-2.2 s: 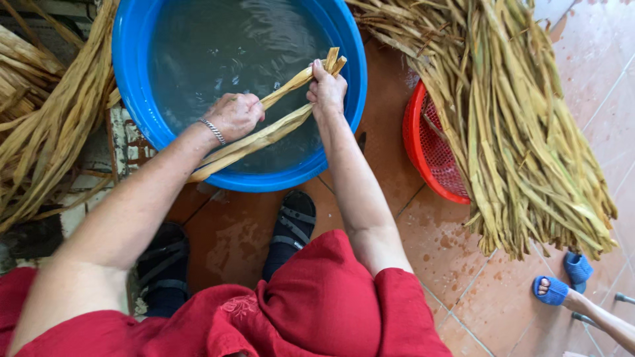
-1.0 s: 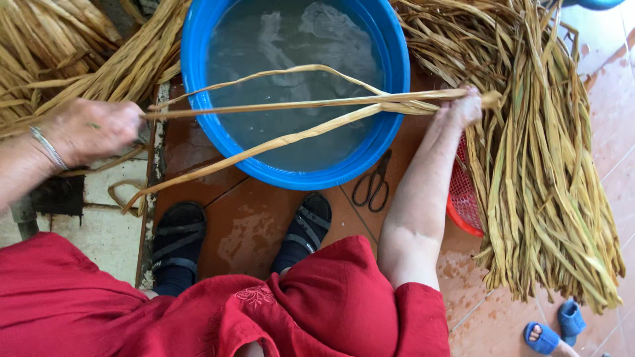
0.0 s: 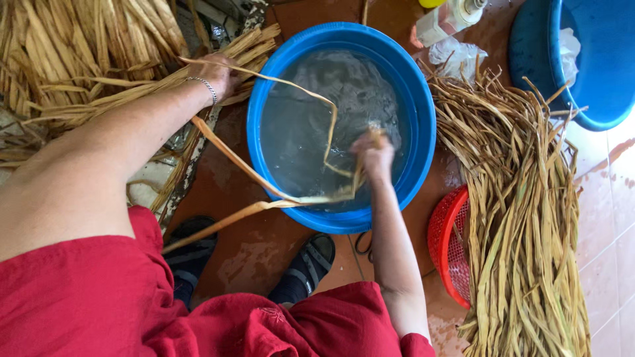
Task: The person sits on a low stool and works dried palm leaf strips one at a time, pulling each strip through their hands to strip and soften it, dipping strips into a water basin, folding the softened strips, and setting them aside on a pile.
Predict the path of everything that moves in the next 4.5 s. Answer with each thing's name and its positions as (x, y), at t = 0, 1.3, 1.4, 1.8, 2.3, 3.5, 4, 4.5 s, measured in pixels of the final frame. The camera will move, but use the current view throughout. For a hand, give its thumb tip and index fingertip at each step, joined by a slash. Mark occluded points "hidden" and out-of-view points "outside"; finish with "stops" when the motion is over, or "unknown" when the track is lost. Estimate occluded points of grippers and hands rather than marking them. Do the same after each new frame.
bunch of dried palm leaf strips: (298, 198) (305, 191) (305, 192) (332, 180) (344, 175) (364, 160) (314, 164) (303, 154)
left hand: (236, 63)/(239, 62) (355, 150)/(351, 164) (351, 153)/(348, 168) (334, 175)/(327, 189) (299, 179)/(287, 189) (264, 147)/(253, 139) (295, 177)/(293, 166) (226, 121)/(222, 121)
right hand: (365, 139)/(360, 135) (379, 140)/(364, 133) (384, 137)/(371, 135) (435, 145)/(424, 143) (467, 165)/(461, 160) (538, 203)/(530, 193) (384, 152)/(384, 150) (369, 149)/(365, 148)

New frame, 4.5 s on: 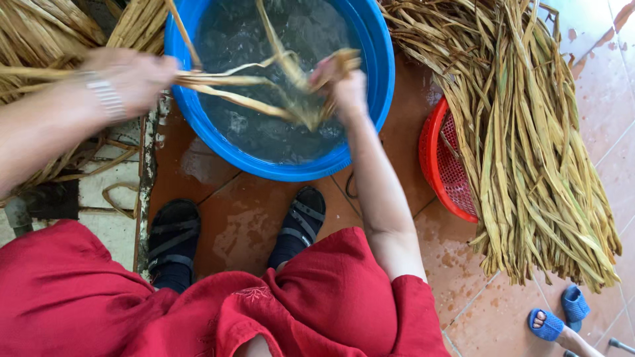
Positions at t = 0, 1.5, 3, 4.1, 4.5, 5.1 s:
bunch of dried palm leaf strips: (253, 91) (251, 121) (251, 130) (256, 122) (282, 101) (283, 95)
left hand: (156, 75)/(152, 78) outside (318, 94)/(318, 100) (303, 94)/(303, 107) (269, 108)/(263, 124) (184, 123)/(168, 143)
right hand: (324, 67)/(320, 67) (333, 52)/(322, 58) (335, 53)/(326, 61) (350, 37)/(341, 39) (383, 31)/(375, 32) (425, 47)/(424, 50)

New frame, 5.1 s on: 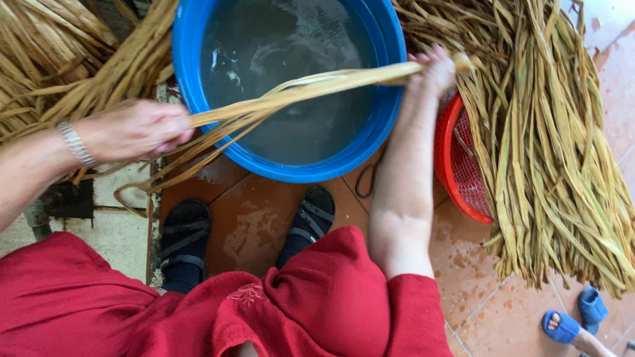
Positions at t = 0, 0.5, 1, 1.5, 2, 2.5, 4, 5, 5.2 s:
bunch of dried palm leaf strips: (293, 94) (296, 84) (240, 112) (261, 80) (243, 113) (246, 113) (265, 126) (278, 107) (276, 109)
left hand: (193, 125)/(177, 145) (114, 85)/(109, 93) (231, 127)/(233, 119) (222, 97)/(205, 86) (132, 152)/(133, 139) (156, 20)/outside (286, 80)/(285, 101) (202, 123)/(194, 142) (165, 125)/(157, 144)
right hand: (441, 42)/(440, 45) (481, 42)/(472, 40) (300, 94)/(294, 83) (384, 41)/(380, 38) (358, 39)/(346, 47) (342, 34)/(341, 33) (318, 40)/(314, 52) (392, 34)/(382, 42) (410, 32)/(397, 39)

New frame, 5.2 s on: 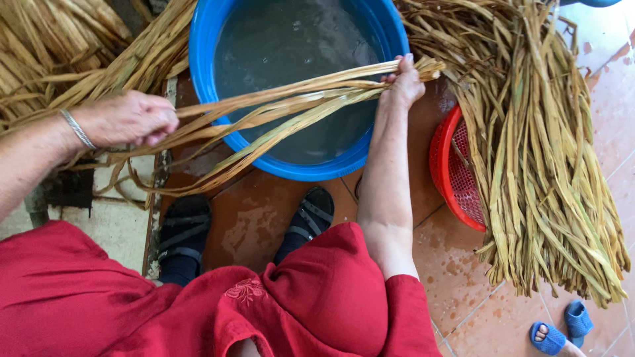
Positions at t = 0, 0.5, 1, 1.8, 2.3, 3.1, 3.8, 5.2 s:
bunch of dried palm leaf strips: (283, 109) (267, 113) (257, 134) (260, 119) (276, 118) (295, 114) (294, 113) (338, 75)
left hand: (175, 118)/(165, 137) (116, 139)/(109, 146) (142, 54)/(143, 38) (279, 39)/(281, 47) (306, 76)/(300, 94) (265, 96)/(256, 112) (179, 115)/(170, 131) (204, 70)/(210, 55)
right hand: (414, 44)/(402, 50) (394, 46)/(389, 54) (352, 49)/(353, 58) (321, 45)/(324, 35) (348, 44)/(349, 56) (421, 50)/(412, 62) (447, 68)/(438, 75) (489, 98)/(471, 100)

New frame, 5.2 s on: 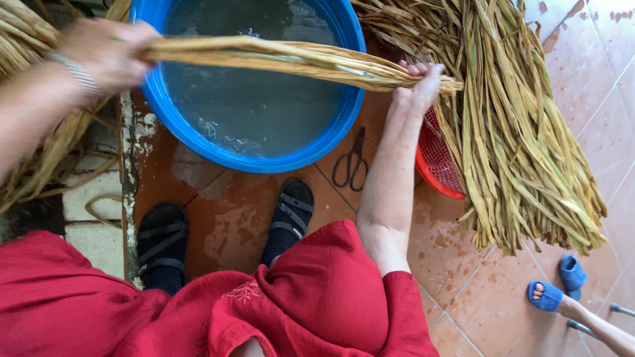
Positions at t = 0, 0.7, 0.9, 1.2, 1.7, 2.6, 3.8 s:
bunch of dried palm leaf strips: (293, 58) (247, 68) (237, 59) (256, 46) (259, 62) (182, 49) outside
left hand: (153, 70)/(157, 54) (229, 103)/(227, 100) (218, 75)/(219, 78) (200, 60)/(205, 18) (277, 36)/(273, 35) (209, 13)/outside (202, 37)/(188, 22)
right hand: (447, 61)/(430, 65) (273, 107)/(265, 92) (285, 84)/(276, 78) (337, 24)/(342, 14) outside outside outside

